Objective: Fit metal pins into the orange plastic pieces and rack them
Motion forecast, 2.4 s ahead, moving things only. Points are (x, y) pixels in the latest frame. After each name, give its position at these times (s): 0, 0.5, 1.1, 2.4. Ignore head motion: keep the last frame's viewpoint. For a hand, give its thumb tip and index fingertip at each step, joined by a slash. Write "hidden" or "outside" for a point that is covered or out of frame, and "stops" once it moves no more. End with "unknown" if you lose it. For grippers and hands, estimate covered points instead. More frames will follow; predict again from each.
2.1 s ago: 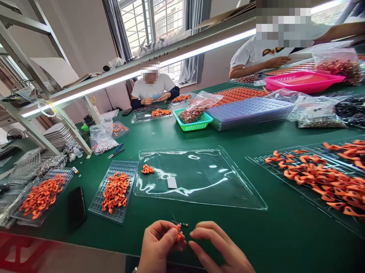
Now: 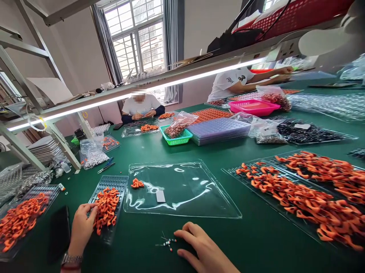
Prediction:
left hand: (97, 206)/(97, 207) (122, 195)/(125, 193) (140, 185)/(140, 185) (165, 215)/(166, 214)
right hand: (183, 248)/(172, 238) (179, 245)/(176, 248) (180, 239)/(179, 247) (194, 234)/(191, 234)

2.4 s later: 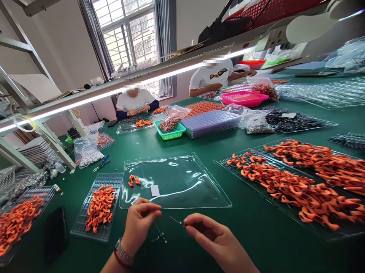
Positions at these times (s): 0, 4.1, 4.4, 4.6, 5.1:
orange plastic piece: (160, 209) (178, 240) (181, 242) (183, 244) (184, 246)
metal pin with thin wires: (180, 223) hidden (189, 240) (188, 242) (189, 244)
left hand: (158, 210)/(160, 209) (179, 240)/(178, 243) (180, 242)/(180, 246) (182, 244)/(182, 249) (183, 245)/(183, 251)

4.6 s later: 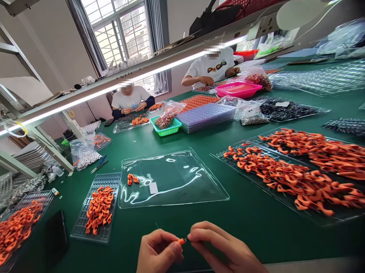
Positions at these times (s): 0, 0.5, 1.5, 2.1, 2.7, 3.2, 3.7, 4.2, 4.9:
orange plastic piece: (181, 242) (182, 244) (185, 249) (187, 253) (96, 204) hidden hidden hidden hidden
metal pin with thin wires: hidden hidden hidden hidden hidden (171, 225) (177, 219) (178, 224) (178, 233)
left hand: (180, 242)/(181, 246) (181, 243)/(181, 249) (183, 246)/(180, 254) (185, 252)/(186, 259) (100, 204)/(99, 205) (132, 185)/(132, 184) (139, 185)/(137, 187) (151, 202)/(150, 201) (172, 239)/(167, 236)
right hand: (194, 241)/(191, 243) (193, 240)/(190, 246) (187, 244)/(186, 253) (188, 250)/(187, 259) (170, 237)/(169, 241) (175, 224)/(174, 233) (184, 225)/(179, 220) (184, 228)/(181, 227) (185, 236)/(181, 238)

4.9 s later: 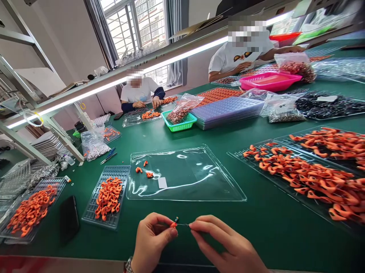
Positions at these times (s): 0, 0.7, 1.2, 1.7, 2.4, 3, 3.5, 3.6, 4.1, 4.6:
orange plastic piece: (173, 225) (178, 228) (183, 233) (184, 234) (189, 239) stops
metal pin with thin wires: (187, 225) (184, 228) (188, 231) (189, 232) (192, 234) stops
left hand: (180, 231)/(174, 227) (181, 232)/(180, 230) (183, 237)/(184, 236) (185, 237)/(184, 237) (189, 241)/(188, 239) (188, 239)/(187, 240) (188, 240)/(188, 240) (190, 239)/(189, 242) (187, 246)/(191, 245) (189, 241)/(189, 243)
right hand: (195, 229)/(191, 230) (193, 230)/(187, 231) (193, 230)/(191, 235) (190, 233)/(185, 232) (190, 234)/(190, 241) (194, 236)/(194, 241) (195, 236)/(194, 238) (196, 236)/(194, 236) (199, 241)/(193, 237) (199, 242)/(191, 233)

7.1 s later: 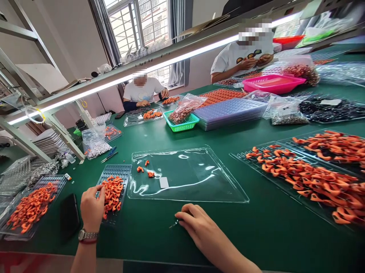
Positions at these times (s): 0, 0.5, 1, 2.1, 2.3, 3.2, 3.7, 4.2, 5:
orange plastic piece: hidden hidden (167, 195) (176, 219) (175, 219) (186, 227) (193, 234) (195, 238) (185, 226)
metal pin with thin wires: (176, 223) (186, 221) (197, 215) (193, 221) (193, 221) (191, 227) hidden hidden hidden
left hand: (103, 188)/(103, 187) (153, 174)/(153, 175) (168, 197)/(168, 196) (182, 223)/(177, 223) (181, 223)/(176, 223) (189, 229)/(188, 230) (194, 236)/(192, 236) (197, 240)/(194, 241) (187, 225)/(185, 226)
right hand: (184, 217)/(177, 221) (195, 220)/(189, 223) (204, 218)/(201, 218) (202, 225)/(196, 227) (202, 226)/(196, 227) (193, 226)/(191, 229) (196, 234)/(195, 235) (198, 236)/(196, 239) (191, 238)/(189, 241)

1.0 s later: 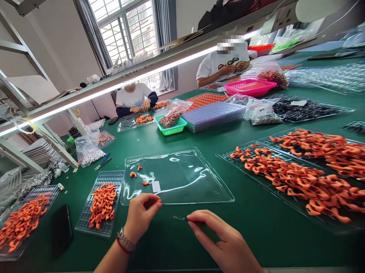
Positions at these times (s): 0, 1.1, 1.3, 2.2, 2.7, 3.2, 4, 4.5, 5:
orange plastic piece: (159, 201) (166, 225) (166, 225) (176, 232) (181, 240) (183, 243) (175, 231) (110, 193) hidden
metal pin with thin wires: (185, 219) (180, 226) (180, 226) (179, 232) hidden hidden hidden hidden hidden
left hand: (160, 202)/(160, 201) (172, 229)/(168, 229) (171, 229)/(167, 229) (179, 235)/(179, 236) (182, 241)/(182, 241) (185, 245)/(184, 246) (175, 230)/(175, 231) (112, 196)/(114, 195) (116, 173)/(115, 175)
right hand: (192, 222)/(190, 222) (190, 229)/(184, 231) (189, 230)/(184, 232) (183, 231)/(180, 234) (184, 239)/(184, 240) (185, 241)/(184, 244) (181, 243)/(179, 247) unknown

